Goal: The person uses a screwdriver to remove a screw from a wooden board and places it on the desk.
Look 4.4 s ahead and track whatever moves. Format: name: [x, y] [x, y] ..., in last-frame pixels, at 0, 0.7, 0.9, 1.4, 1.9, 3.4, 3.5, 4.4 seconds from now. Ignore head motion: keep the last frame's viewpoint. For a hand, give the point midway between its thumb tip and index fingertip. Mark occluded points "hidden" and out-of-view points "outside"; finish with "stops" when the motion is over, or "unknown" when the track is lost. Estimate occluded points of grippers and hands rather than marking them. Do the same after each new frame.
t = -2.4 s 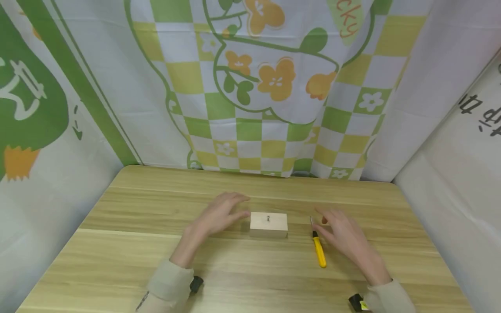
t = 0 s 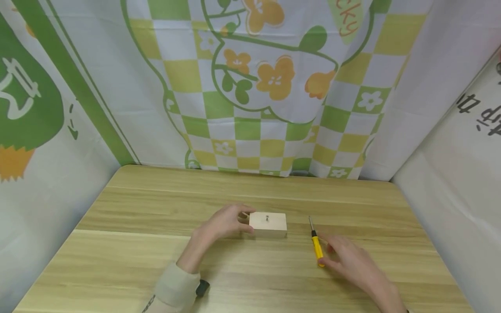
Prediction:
yellow-handled screwdriver: [316, 244] [316, 244] [316, 244] [317, 243] [318, 243] [316, 232] [314, 230] [296, 214]
right hand: [309, 244] [307, 252] [308, 254] [307, 256] [308, 253] [304, 230] [303, 229] [285, 210]

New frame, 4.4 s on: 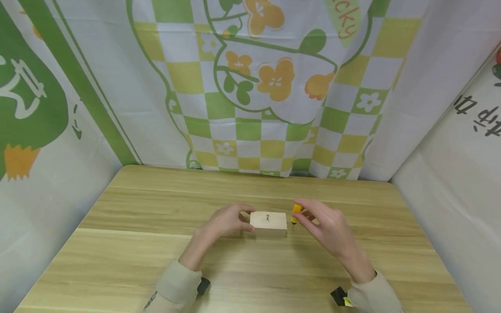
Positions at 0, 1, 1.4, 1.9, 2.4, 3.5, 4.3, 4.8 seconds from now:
yellow-handled screwdriver: [296, 213] [278, 200] [273, 199] [269, 198] stops
right hand: [285, 209] [269, 197] [264, 195] [259, 194] [258, 192] stops

